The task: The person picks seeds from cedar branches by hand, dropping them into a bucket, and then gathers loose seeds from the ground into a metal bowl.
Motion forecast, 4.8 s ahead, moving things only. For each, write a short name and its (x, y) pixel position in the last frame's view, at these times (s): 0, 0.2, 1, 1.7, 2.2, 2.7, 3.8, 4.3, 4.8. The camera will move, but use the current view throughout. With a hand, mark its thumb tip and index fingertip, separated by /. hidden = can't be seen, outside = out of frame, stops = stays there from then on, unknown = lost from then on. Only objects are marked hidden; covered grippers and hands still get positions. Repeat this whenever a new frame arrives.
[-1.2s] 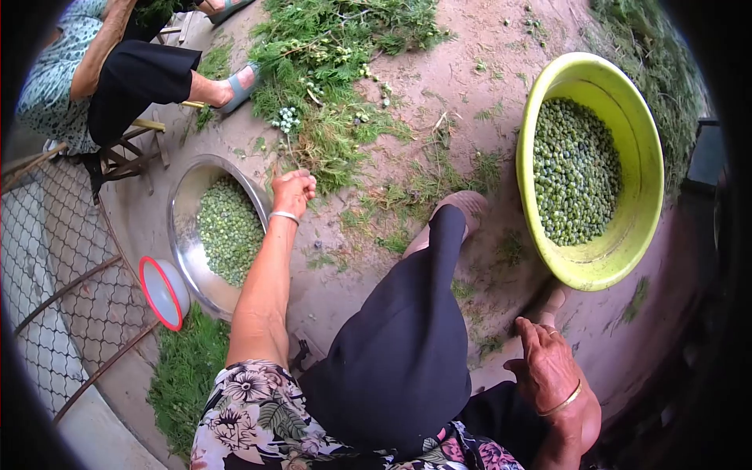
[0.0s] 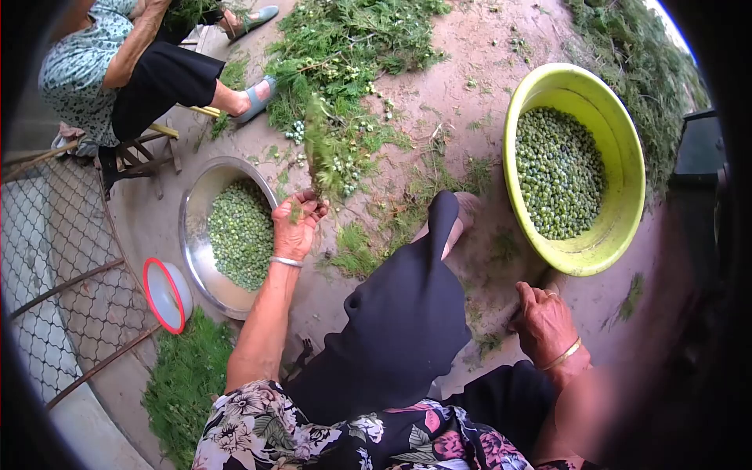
cedar sprig with brown dried tips: (314, 153) (276, 155) (474, 32) hidden hidden hidden hidden hidden hidden
green cedar sprig with seed clusters: (347, 172) (347, 172) (347, 172) (352, 164) (360, 207) (344, 221) (613, 363) (685, 374) (693, 349)
left hand: (314, 204)/(310, 195) (292, 201)/(289, 178) (485, 52)/(479, 48) (349, 181)/(336, 157) (351, 216)/(347, 200) (315, 215)/(313, 212) (558, 342)/(550, 336) (679, 337)/(666, 330) (701, 289)/(695, 282)
right hand: (517, 327)/(525, 290) (525, 326)/(535, 301) (553, 335)/(556, 327) (524, 337)/(529, 298) (514, 322)/(517, 279) (523, 320)/(530, 288) (608, 343)/(603, 342) (680, 348)/(674, 349) (682, 341)/(681, 337)

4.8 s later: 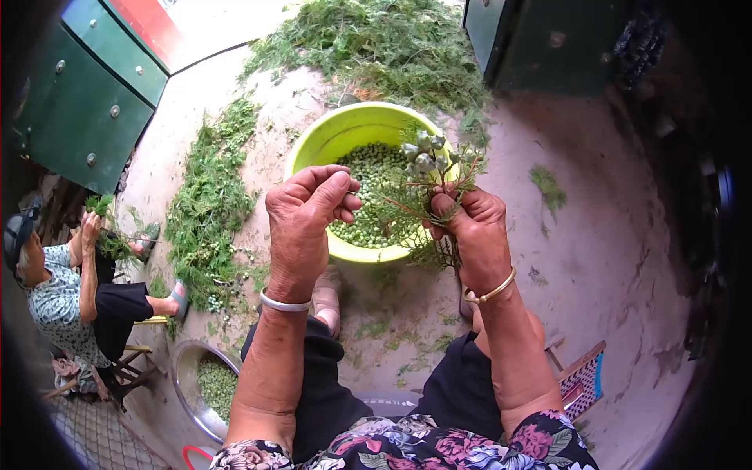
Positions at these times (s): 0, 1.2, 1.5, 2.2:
left hand: (337, 175)/(349, 174) (374, 190)/(379, 184) (381, 200)/(373, 194) (342, 177)/(350, 177)
right hand: (435, 195)/(429, 196) (421, 206)/(420, 195) (418, 216)/(416, 200) (442, 210)/(437, 198)

